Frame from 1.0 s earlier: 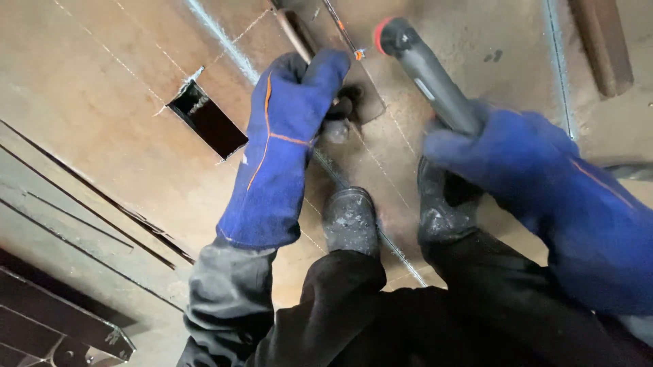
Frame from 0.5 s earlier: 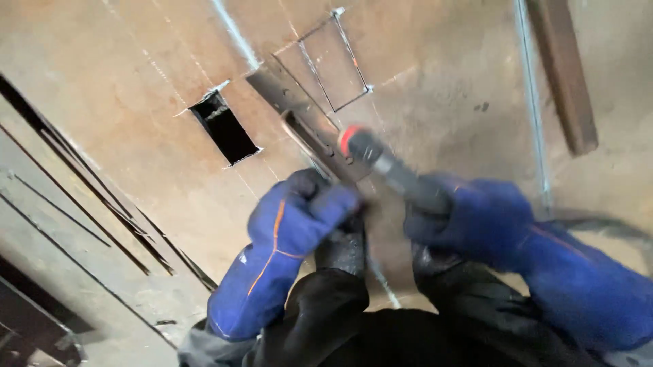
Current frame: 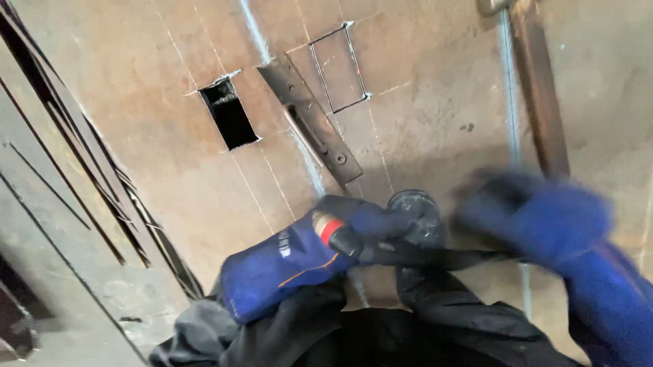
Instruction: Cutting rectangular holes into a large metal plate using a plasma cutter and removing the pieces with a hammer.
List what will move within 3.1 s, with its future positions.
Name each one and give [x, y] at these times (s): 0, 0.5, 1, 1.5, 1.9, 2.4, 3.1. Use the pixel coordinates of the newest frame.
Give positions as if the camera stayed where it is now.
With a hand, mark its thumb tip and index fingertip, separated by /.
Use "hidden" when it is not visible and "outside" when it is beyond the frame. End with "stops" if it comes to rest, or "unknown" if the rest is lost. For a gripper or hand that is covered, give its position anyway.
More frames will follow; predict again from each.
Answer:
black plasma torch with red tip: [375, 250] [358, 271] [382, 238] [399, 235] [397, 229] [370, 248] [344, 279]
wooden-handled hammer: [536, 76] [545, 34] outside outside [403, 118] outside outside
rectangular steel cutout piece: [339, 69] [339, 69] [339, 69] [339, 69] [329, 65] [317, 81] hidden
left hand: [382, 252]/[405, 217] [363, 255]/[381, 224] [313, 212]/[320, 195] [346, 207]/[352, 193] [341, 189]/[346, 175] [351, 219]/[358, 201] [340, 284]/[349, 268]
right hand: [399, 254]/[391, 237] [403, 209]/[405, 204] [397, 182]/[406, 187] [382, 178]/[391, 183] [402, 185]/[413, 191] [443, 188]/[470, 181] [467, 156]/[490, 127]

